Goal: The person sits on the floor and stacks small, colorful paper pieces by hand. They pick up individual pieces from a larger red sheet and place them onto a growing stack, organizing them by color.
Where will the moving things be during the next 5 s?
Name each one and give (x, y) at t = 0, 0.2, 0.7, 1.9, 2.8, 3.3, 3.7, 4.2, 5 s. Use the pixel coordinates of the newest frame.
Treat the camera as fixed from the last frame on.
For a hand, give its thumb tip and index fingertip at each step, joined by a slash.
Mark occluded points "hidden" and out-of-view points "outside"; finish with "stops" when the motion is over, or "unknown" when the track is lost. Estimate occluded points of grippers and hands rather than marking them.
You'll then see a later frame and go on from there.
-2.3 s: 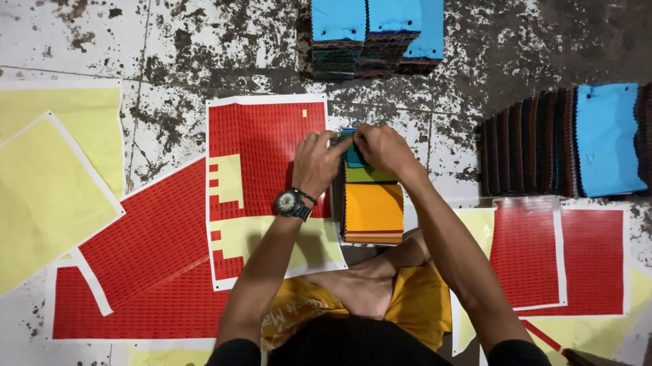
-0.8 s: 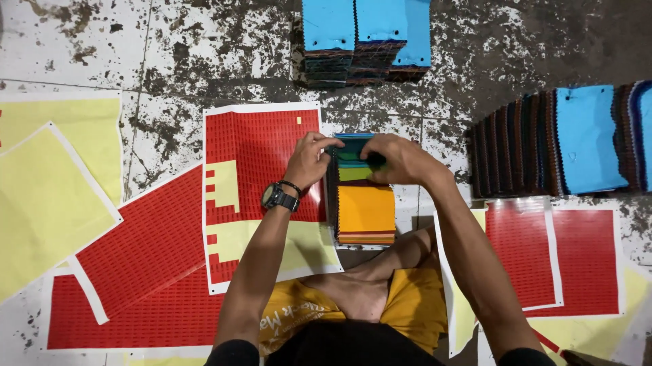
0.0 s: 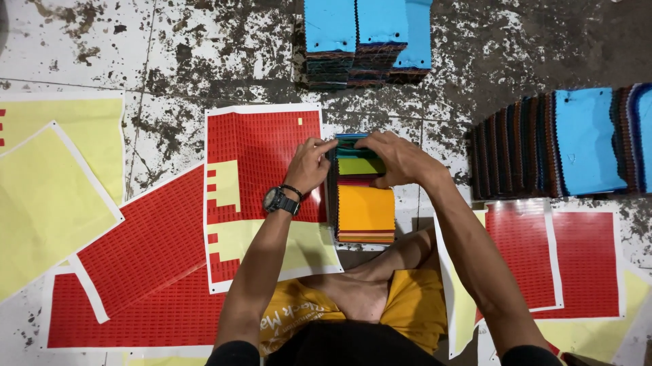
left hand: (322, 162)/(339, 143) (322, 162)/(339, 142) (321, 159)/(338, 142) (339, 204)/(344, 160) (343, 200)/(321, 152) (337, 199)/(323, 153) (340, 197)/(349, 173) (334, 196)/(344, 179) (343, 197)/(344, 183)
right hand: (376, 185)/(358, 149) (375, 187)/(356, 147) (364, 168)/(361, 139) (363, 218)/(362, 197) (363, 148)/(363, 143) (367, 172)/(357, 166) (378, 179)/(360, 176) (366, 192)/(364, 182) (379, 208)/(396, 193)

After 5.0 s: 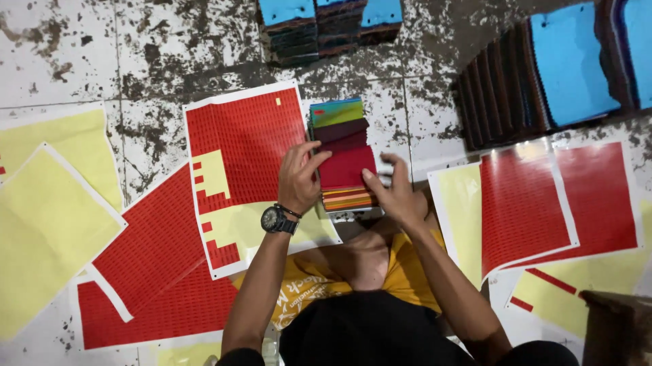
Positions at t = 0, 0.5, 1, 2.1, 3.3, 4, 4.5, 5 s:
left hand: (328, 167)/(327, 154) (313, 176)/(325, 156) (329, 175)/(310, 145) (331, 173)/(312, 142) (330, 172)/(313, 139) (329, 168)/(314, 135) (329, 170)/(309, 137) (329, 173)/(309, 140)
right hand: (363, 172)/(381, 155) (361, 167)/(369, 161) (356, 161)/(367, 156) (347, 134)/(339, 131) (343, 119)/(345, 123) (337, 117)/(329, 105) (341, 124)/(343, 120) (344, 141)/(338, 130)

